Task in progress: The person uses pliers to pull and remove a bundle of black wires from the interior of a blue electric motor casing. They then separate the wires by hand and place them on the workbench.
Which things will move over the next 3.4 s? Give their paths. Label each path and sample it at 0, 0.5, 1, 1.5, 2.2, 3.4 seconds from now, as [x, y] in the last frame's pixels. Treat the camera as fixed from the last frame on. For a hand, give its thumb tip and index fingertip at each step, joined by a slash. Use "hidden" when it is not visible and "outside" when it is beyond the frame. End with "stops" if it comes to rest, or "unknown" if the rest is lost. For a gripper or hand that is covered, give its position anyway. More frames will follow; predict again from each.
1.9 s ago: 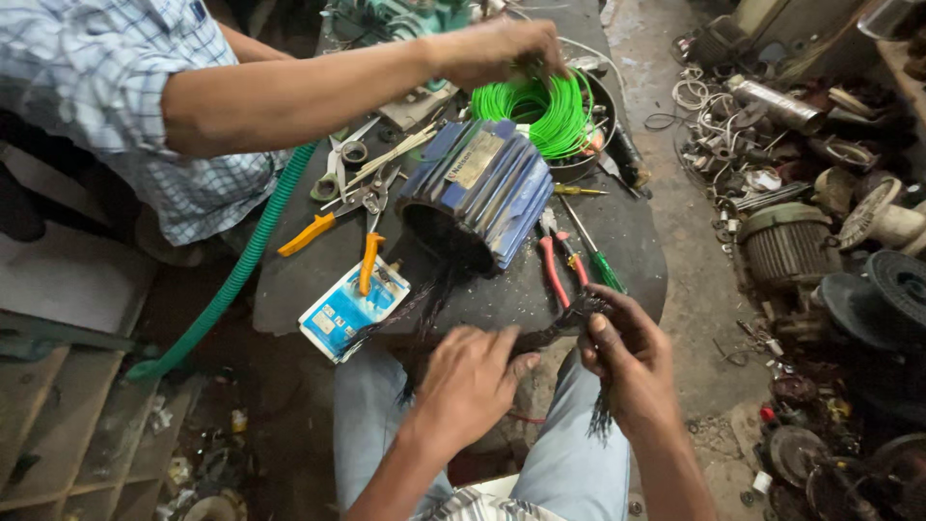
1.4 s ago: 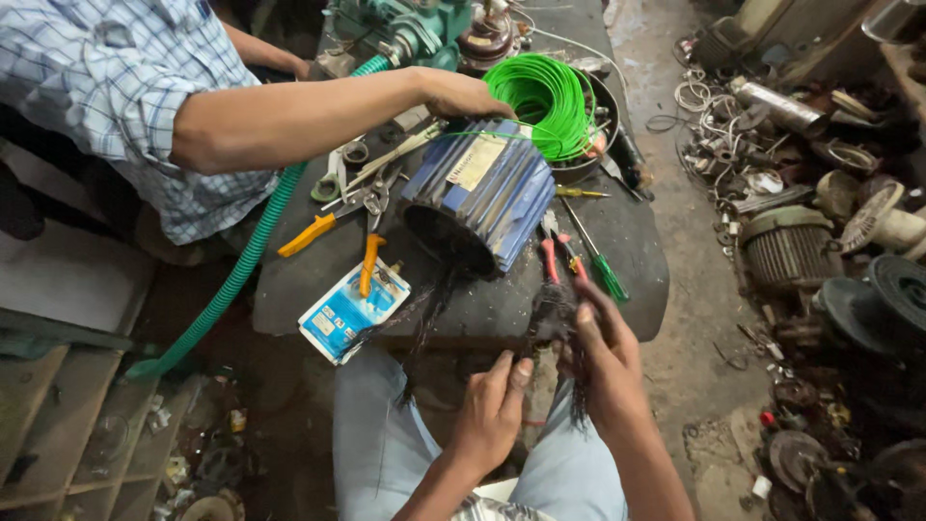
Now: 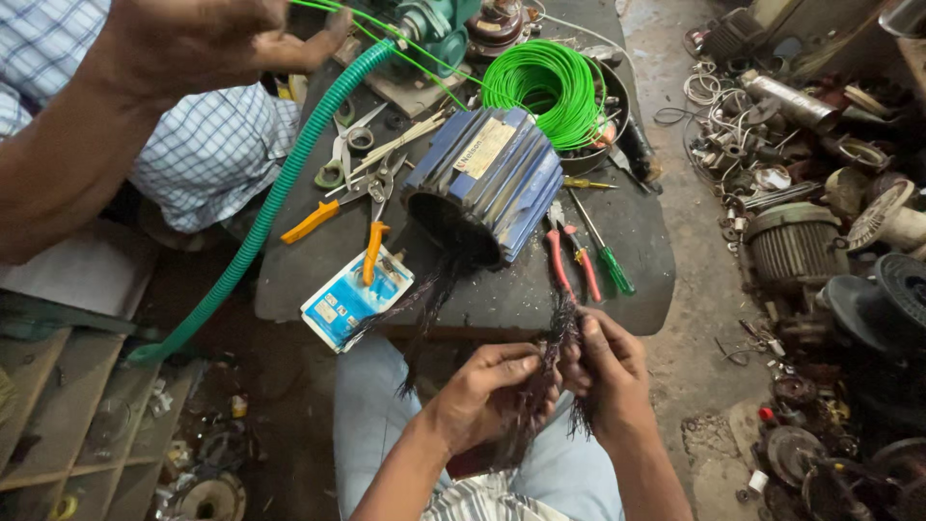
loose bundle of black wires: [561, 330] [554, 302] [542, 311] [553, 327] [660, 309] [628, 229]
left hand: [531, 359]/[559, 361] [536, 338]/[526, 339] [524, 341]/[525, 339] [524, 371]/[515, 344] [414, 343]/[397, 333] [340, 397]/[338, 388]
right hand: [592, 323]/[570, 310] [588, 318]/[571, 301] [574, 330]/[548, 314] [581, 342]/[565, 350] [671, 320]/[659, 321] [653, 223]/[658, 208]

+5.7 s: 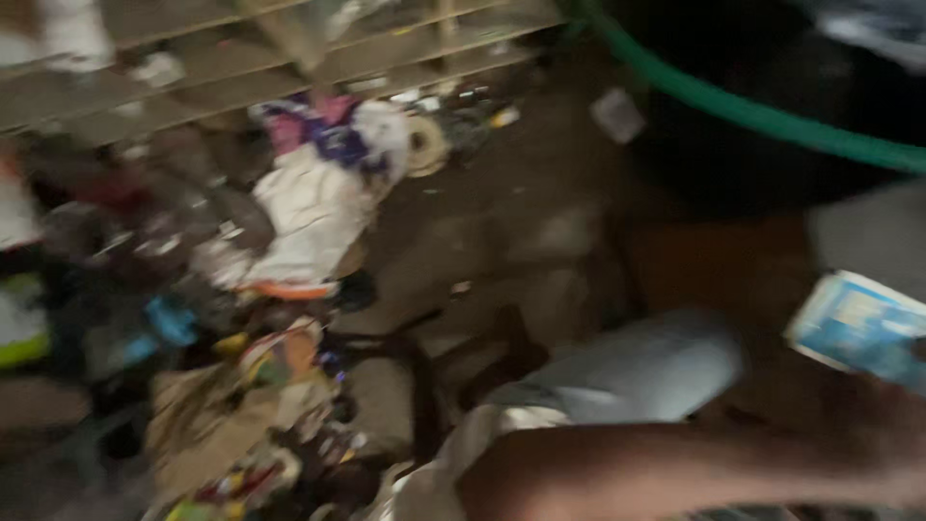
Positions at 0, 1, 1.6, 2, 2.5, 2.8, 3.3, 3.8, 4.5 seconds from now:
left hand: [925, 466]/[907, 440] [910, 468]/outside outside/[887, 467] outside/[905, 465] outside outside/[878, 456] outside/[893, 491] outside outside/[880, 486]
right hand: [884, 446]/[922, 428] outside outside [886, 483]/[897, 457] outside outside [860, 468]/[859, 430] [889, 481]/outside outside

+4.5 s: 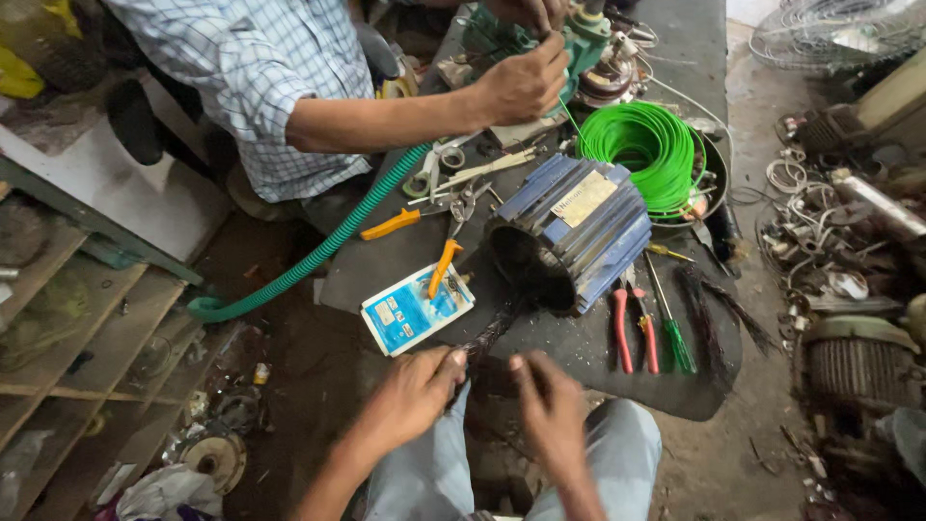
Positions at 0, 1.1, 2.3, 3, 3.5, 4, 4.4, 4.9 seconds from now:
long twisted bundle of black wires: [485, 340] [477, 344] [467, 355] [475, 346] [464, 357] [451, 371] [453, 364] [468, 339]
left hand: [460, 351]/[454, 372] [474, 352]/[464, 373] [473, 375]/[457, 384] [463, 355]/[460, 371] [452, 342]/[447, 370] [416, 349]/[407, 328] [438, 366]/[443, 318] [457, 360]/[458, 362]
right hand: [516, 361]/[520, 358] [480, 359]/[483, 316] [433, 311]/[421, 285] [480, 358]/[485, 328] [471, 355]/[471, 325] [462, 336]/[461, 326] [456, 330]/[462, 321] [499, 348]/[498, 341]

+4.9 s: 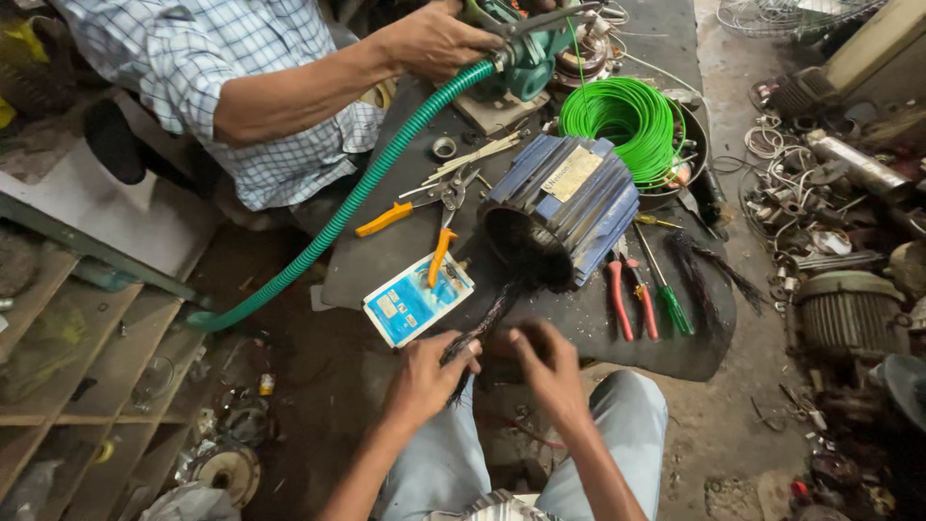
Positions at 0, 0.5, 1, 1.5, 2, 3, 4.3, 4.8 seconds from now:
loose bundle of black wires: [700, 275] [700, 275] [700, 275] [700, 275] [700, 275] [730, 266] outside hidden
left hand: [473, 348]/[474, 351] [475, 379]/[455, 338] [469, 340]/[469, 334] [442, 339]/[452, 345] [413, 352]/[407, 334] [438, 341]/[443, 361] outside outside
right hand: [513, 332]/[511, 327] [489, 338]/[480, 352] [534, 332]/[492, 356] [524, 351]/[499, 365] [545, 385]/[523, 391] [708, 287]/[740, 266] [446, 438]/[435, 423] [476, 412]/[468, 399]

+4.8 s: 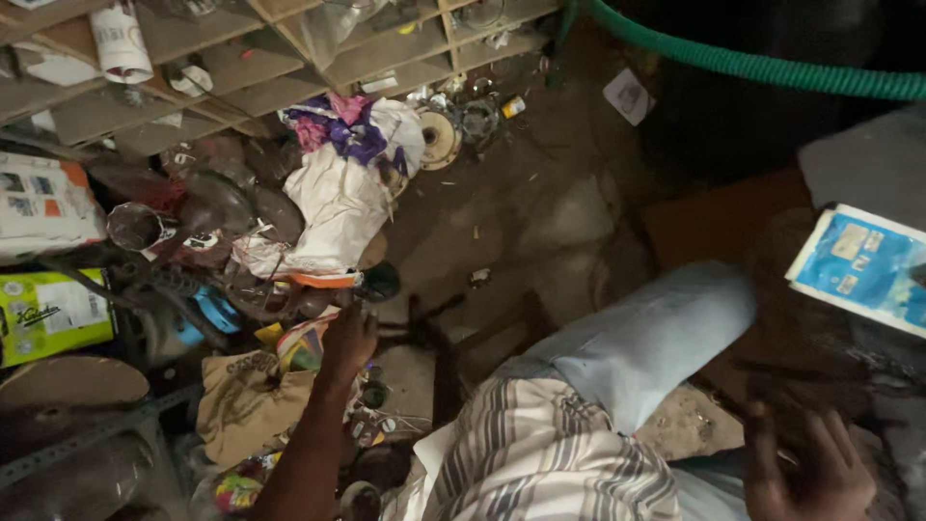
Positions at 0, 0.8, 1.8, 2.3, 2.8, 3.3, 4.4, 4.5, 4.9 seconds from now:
long twisted bundle of black wires: [849, 364] [849, 364] [849, 364] [849, 364] [849, 364] outside outside outside outside
left hand: [377, 312]/[364, 299] outside outside outside outside outside outside outside outside
right hand: [760, 412]/[769, 394] outside outside outside outside outside outside outside outside

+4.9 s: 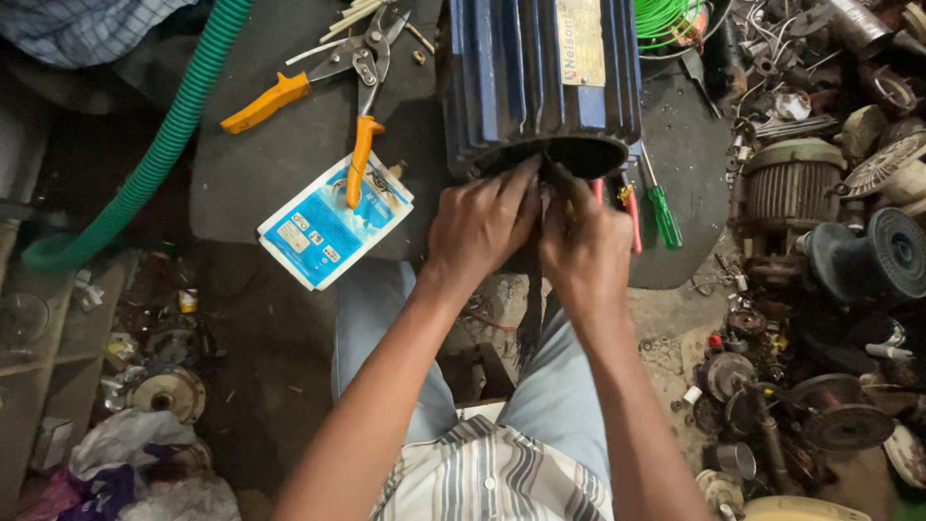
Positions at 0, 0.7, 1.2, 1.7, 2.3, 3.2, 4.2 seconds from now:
long twisted bundle of black wires: [532, 289] [530, 305] [527, 298] [534, 284] [537, 300] [523, 286] [507, 290]
small yellow screwdriver: [561, 195] [572, 210] [553, 181] [581, 201] hidden hidden hidden
left hand: [532, 188]/[533, 158] [532, 189]/[533, 162] [529, 187]/[530, 158] [533, 185]/[536, 154] [538, 183]/[531, 159] [522, 209]/[524, 163] [528, 188]/[516, 184]
right hand: [558, 197]/[557, 168] [562, 198]/[563, 175] [549, 202]/[553, 167] [568, 186]/[565, 167] [568, 174]/[557, 170] [562, 165]/[551, 165] [565, 161]/[554, 178]

